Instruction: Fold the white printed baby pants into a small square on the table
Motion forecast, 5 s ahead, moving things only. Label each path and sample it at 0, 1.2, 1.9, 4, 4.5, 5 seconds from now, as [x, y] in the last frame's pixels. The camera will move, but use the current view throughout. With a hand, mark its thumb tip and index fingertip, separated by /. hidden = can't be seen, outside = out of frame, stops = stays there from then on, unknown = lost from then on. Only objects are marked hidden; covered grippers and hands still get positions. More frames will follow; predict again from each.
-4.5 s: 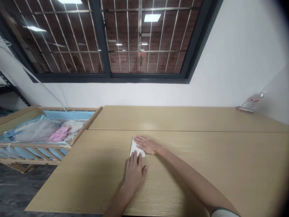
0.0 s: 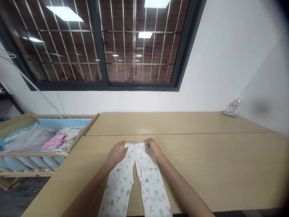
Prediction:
white printed baby pants: [135, 172] [136, 165] [136, 164] [122, 170] stops
left hand: [126, 146]/[126, 142] [131, 147]/[130, 141] [173, 205]/[167, 198] unknown
right hand: [148, 144]/[144, 141] [144, 142]/[142, 137] [145, 136]/[146, 137] [111, 185]/[106, 172] [121, 145]/[119, 138] [130, 144]/[126, 138]

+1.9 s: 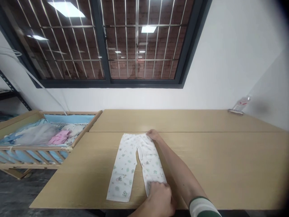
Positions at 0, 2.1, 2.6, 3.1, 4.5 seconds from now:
white printed baby pants: [137, 162] [124, 167] [124, 167] [124, 167] [133, 172]
right hand: [147, 134]/[148, 135] [113, 180]/[108, 168] [123, 142]/[121, 136] [131, 141]/[128, 135] [139, 212]/[136, 205]

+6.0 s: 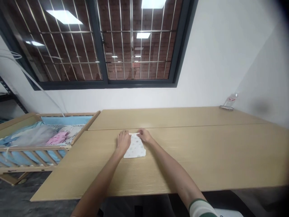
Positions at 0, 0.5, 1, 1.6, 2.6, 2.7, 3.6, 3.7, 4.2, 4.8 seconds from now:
white printed baby pants: [135, 146] [132, 145] [132, 145] [134, 143] [133, 138] [134, 138] [133, 138] [133, 138] [134, 137] [136, 147]
left hand: [130, 135]/[129, 133] [140, 166]/[134, 157] [139, 165]/[136, 155] [127, 151]/[128, 152] [128, 135]/[125, 136] [128, 135]/[124, 131] [135, 143]/[128, 133] [134, 145]/[130, 134] [128, 140]/[131, 136] [132, 150]/[131, 144]
right hand: [138, 135]/[137, 132] [125, 158]/[118, 152] [129, 142]/[126, 135] [139, 152]/[135, 142] [140, 135]/[141, 129] [140, 134]/[143, 127] [135, 143]/[138, 131] [135, 144]/[137, 132] [140, 141]/[137, 133] [138, 138]/[141, 134]

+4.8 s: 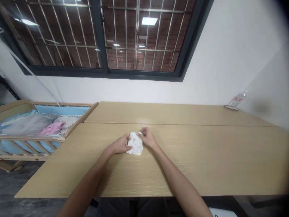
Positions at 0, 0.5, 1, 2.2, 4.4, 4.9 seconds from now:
white printed baby pants: [135, 143] [134, 142] [134, 142] [134, 143] hidden outside
left hand: [131, 147]/[130, 140] [130, 145]/[131, 144] [148, 164]/[140, 154] [131, 142]/[124, 143] unknown
right hand: [138, 134]/[142, 130] [139, 134]/[139, 130] [131, 157]/[123, 150] [137, 135]/[139, 134] outside [76, 213]/[74, 204]

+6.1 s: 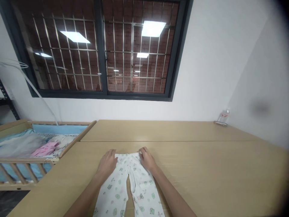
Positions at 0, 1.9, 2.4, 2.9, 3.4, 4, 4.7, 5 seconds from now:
white printed baby pants: [129, 184] hidden [125, 172] [118, 179] [114, 176] [114, 173] stops

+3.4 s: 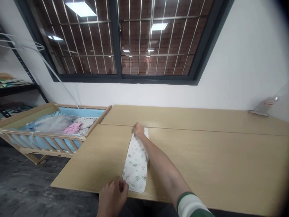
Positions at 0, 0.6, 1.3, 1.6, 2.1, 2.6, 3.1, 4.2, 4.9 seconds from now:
white printed baby pants: [137, 160] [140, 159] [140, 159] [140, 159] [140, 159] [152, 165] [154, 155] [151, 148] [151, 148]
left hand: [122, 182]/[121, 191] [142, 205]/[140, 189] [141, 203]/[140, 186] [151, 204]/[148, 185] [152, 194]/[152, 182] [141, 203]/[151, 199] [146, 151]/[148, 147] [159, 174]/[152, 163] [155, 171]/[152, 158]
right hand: [135, 129]/[135, 127] [123, 189]/[112, 175] [136, 138]/[133, 133] [139, 134]/[136, 130] [149, 141]/[146, 137] [162, 207]/[157, 199] [159, 151]/[156, 146] [142, 163]/[134, 154] [145, 140]/[141, 134]

